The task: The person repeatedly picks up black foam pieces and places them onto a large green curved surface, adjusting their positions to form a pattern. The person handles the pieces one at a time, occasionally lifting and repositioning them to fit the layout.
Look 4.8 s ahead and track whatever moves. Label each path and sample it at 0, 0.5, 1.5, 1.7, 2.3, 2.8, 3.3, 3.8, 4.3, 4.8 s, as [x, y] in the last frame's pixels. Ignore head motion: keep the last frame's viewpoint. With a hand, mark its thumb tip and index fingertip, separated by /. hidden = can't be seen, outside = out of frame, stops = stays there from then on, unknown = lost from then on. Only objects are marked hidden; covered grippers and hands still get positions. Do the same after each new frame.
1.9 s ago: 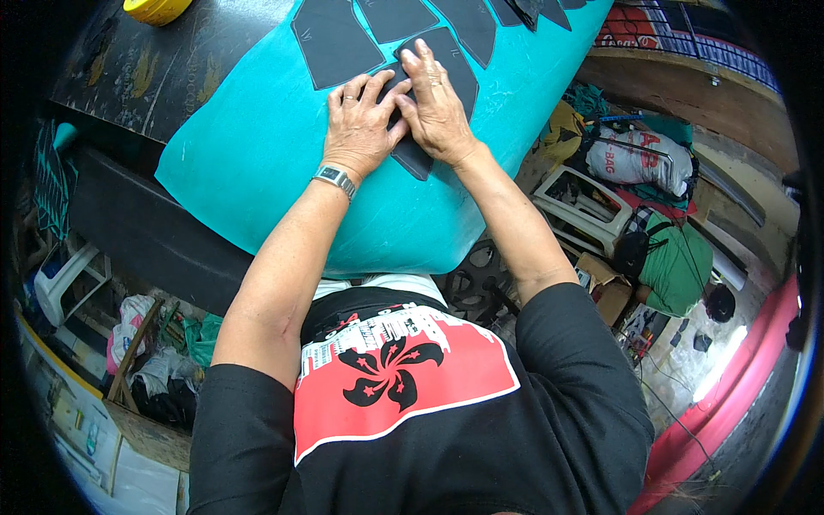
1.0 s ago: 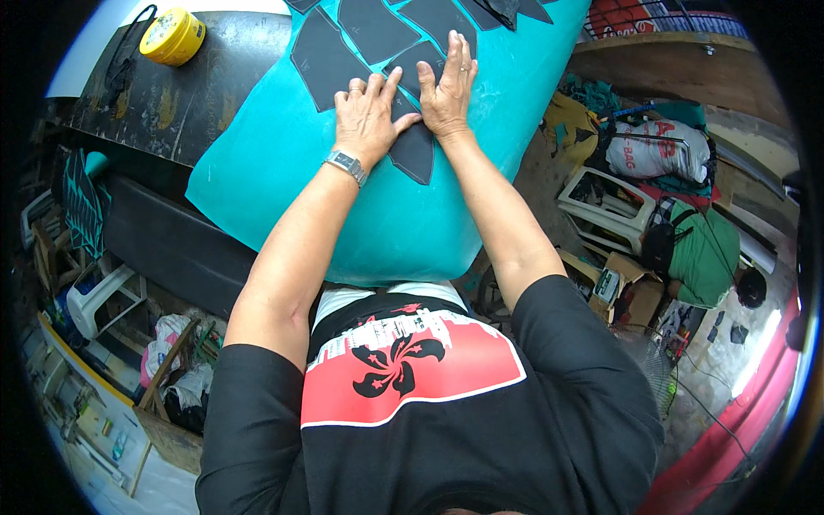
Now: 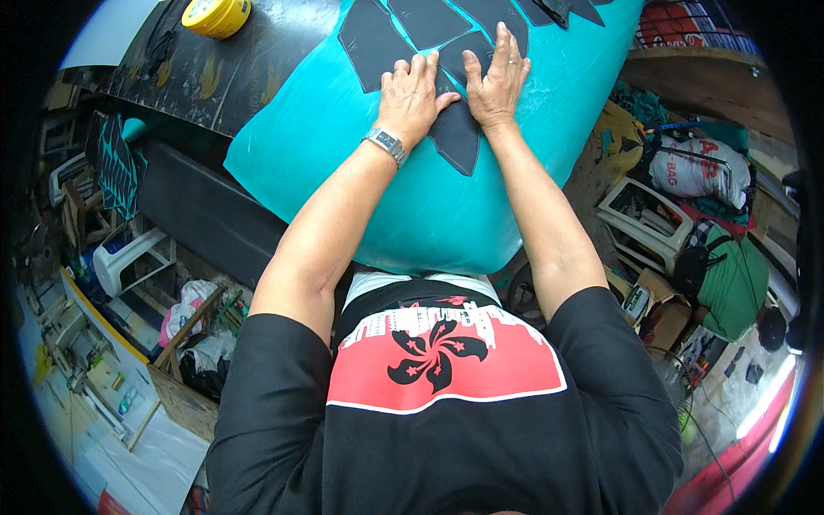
black foam piece: hidden hidden outside outside outside [648, 35] [370, 120] [338, 103] stops
right hand: [459, 54]/[500, 25] [454, 55]/[497, 27] outside outside [563, 1]/outside unknown

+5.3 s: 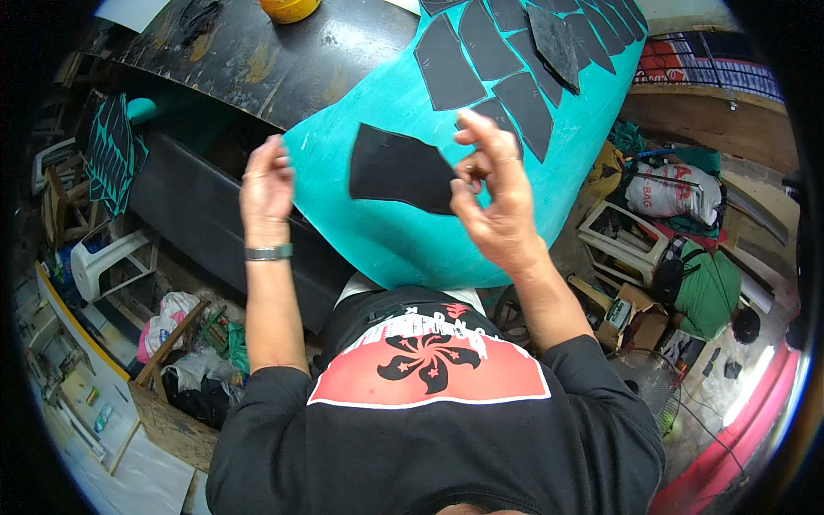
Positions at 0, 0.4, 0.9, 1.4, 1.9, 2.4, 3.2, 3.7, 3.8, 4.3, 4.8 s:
black foam piece: [400, 170] [402, 241] [405, 121] [406, 114] [407, 114] [406, 115] [407, 111] [405, 111] [406, 111] [400, 108] [405, 113]
left hand: [269, 149]/[273, 146] [369, 222]/[364, 173] [392, 108]/[389, 93] [385, 90]/[376, 82] stops
right hand: [463, 183]/[465, 110] [433, 236]/[353, 184] [432, 139]/[468, 103] [436, 129]/[475, 92] [437, 127]/[475, 94] [434, 137]/[478, 107] [432, 134]/[478, 101] stops

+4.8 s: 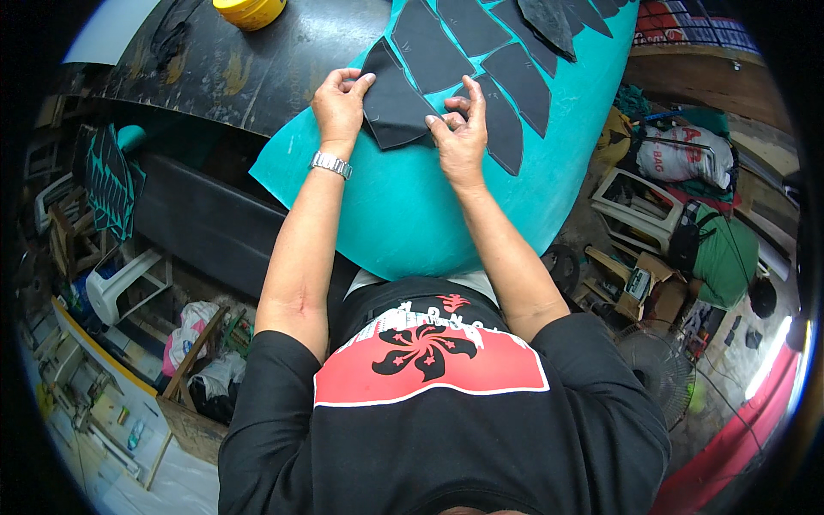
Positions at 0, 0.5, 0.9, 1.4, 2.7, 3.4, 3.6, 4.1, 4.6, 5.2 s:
black foam piece: [393, 100] [396, 100] [397, 101] [383, 76] [394, 99] [383, 99] [380, 90] [387, 101] [386, 100] [388, 108]
left hand: [371, 76]/[358, 75] [376, 76]/[361, 74] [396, 86]/[374, 56] [409, 119]/[413, 96] [430, 186]/[407, 123] [371, 132]/[360, 111] [366, 129]/[359, 108] [363, 133]/[360, 104] [398, 111]/[359, 95] [385, 111]/[337, 74]
right hand: [427, 121]/[465, 78] [427, 121]/[460, 79] [420, 121]/[456, 76] [421, 87]/[457, 53] [439, 76]/[480, 45] [395, 97]/[416, 48] [366, 99]/[395, 39] [368, 94]/[359, 40] [376, 83]/[400, 41] [365, 52]/[377, 19]

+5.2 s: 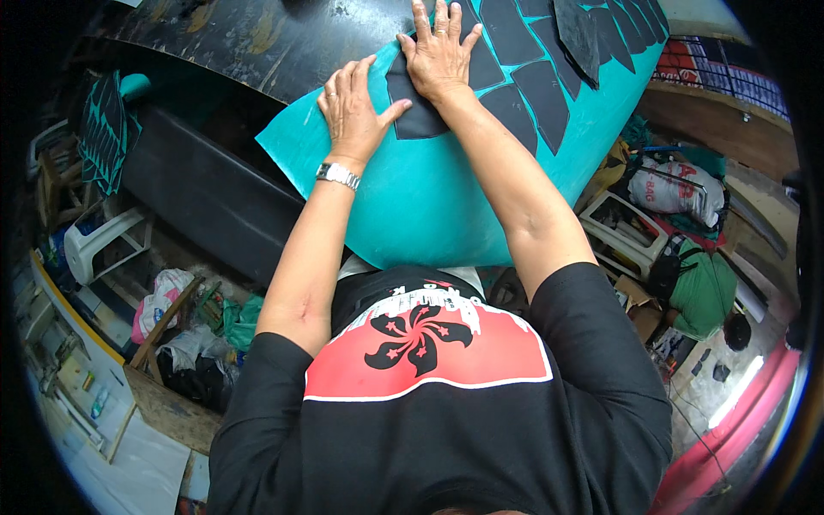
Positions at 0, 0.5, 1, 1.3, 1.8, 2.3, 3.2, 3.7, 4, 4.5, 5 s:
black foam piece: hidden hidden hidden hidden [580, 39] [585, 44] [674, 100] [477, 178] [491, 202] [487, 178] [490, 175]
left hand: [407, 99]/[367, 54] [382, 94]/[347, 49] [363, 81]/[337, 54] [406, 113]/[391, 69] [418, 178]/[410, 122] [414, 180]/[422, 131] [568, 61]/[563, 41] [440, 176]/[433, 153] [442, 208]/[438, 179] [470, 191]/[465, 165] [444, 159]/[436, 155]
right hand: [399, 37]/[416, 8] [370, 37]/[382, 8] [362, 71]/[389, 29] [379, 40]/[400, 2] [371, 36]/outside [528, 35]/[563, 3] [668, 96]/[710, 109] [484, 197]/[520, 146] [500, 211]/[507, 140] [510, 180]/[558, 121] [490, 192]/[524, 153]

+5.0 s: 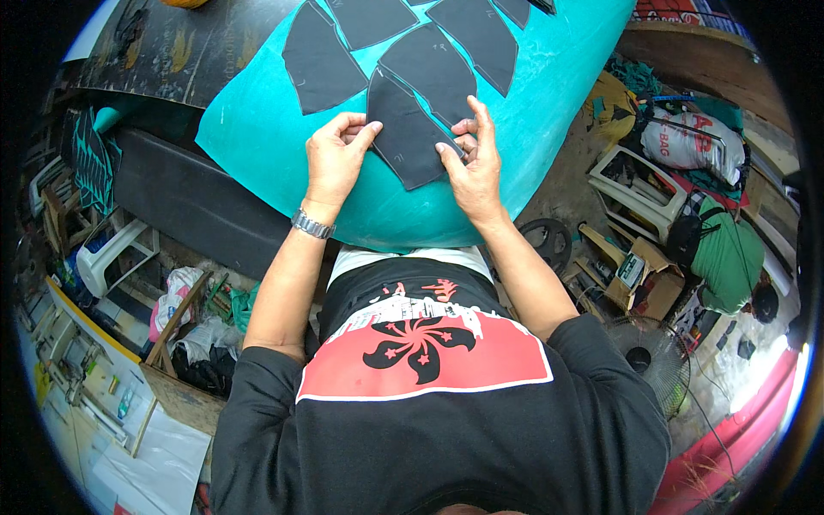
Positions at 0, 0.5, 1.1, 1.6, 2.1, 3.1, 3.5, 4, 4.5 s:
black foam piece: [408, 131] [408, 132] [409, 133] [411, 135] [452, 118] stops
left hand: [376, 123]/[369, 120] [377, 119]/[369, 124] [378, 122]/[368, 126] [383, 123]/[369, 127] [360, 142]/[337, 108] [442, 172]/[436, 118] [466, 163]/[461, 111] [529, 0]/outside outside
right hand: [437, 151]/[469, 100] [440, 151]/[469, 100] [442, 143]/[478, 93] [466, 151]/[522, 97] [370, 59]/[356, 20] outside outside outside [654, 8]/outside

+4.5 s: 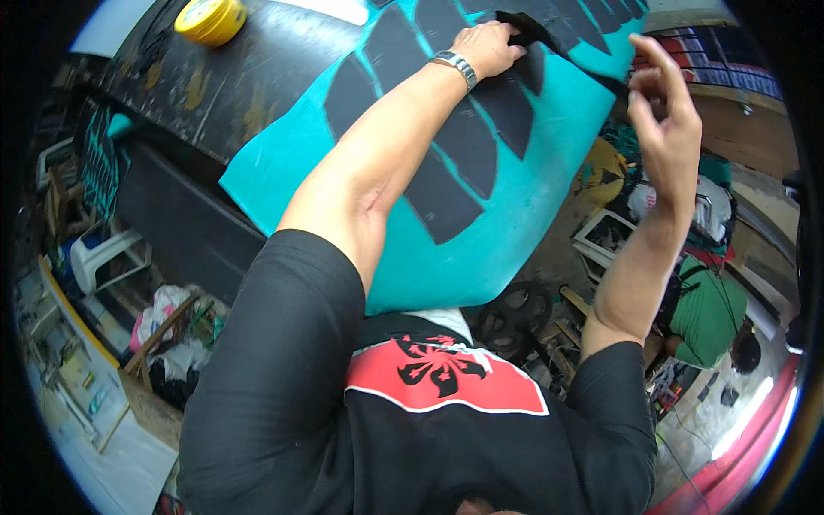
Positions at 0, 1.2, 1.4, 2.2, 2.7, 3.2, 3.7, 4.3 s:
black foam piece: [577, 63] [682, 127] [557, 215] [315, 163] [316, 156] [317, 159] [320, 158] [324, 155]
left hand: [520, 53]/[506, 41] [539, 23]/outside [510, 223]/[544, 163] [296, 145]/[289, 129] [301, 136]/[293, 120] [306, 138]/[292, 116] [308, 141]/[293, 115] [309, 139]/[302, 125]
right hand: [639, 91]/[638, 38] [728, 181]/[753, 142] [582, 194]/[548, 139] [350, 176]/[374, 129] [350, 175]/[370, 131] [351, 179]/[373, 133] [355, 175]/[371, 129] [355, 179]/[371, 136]

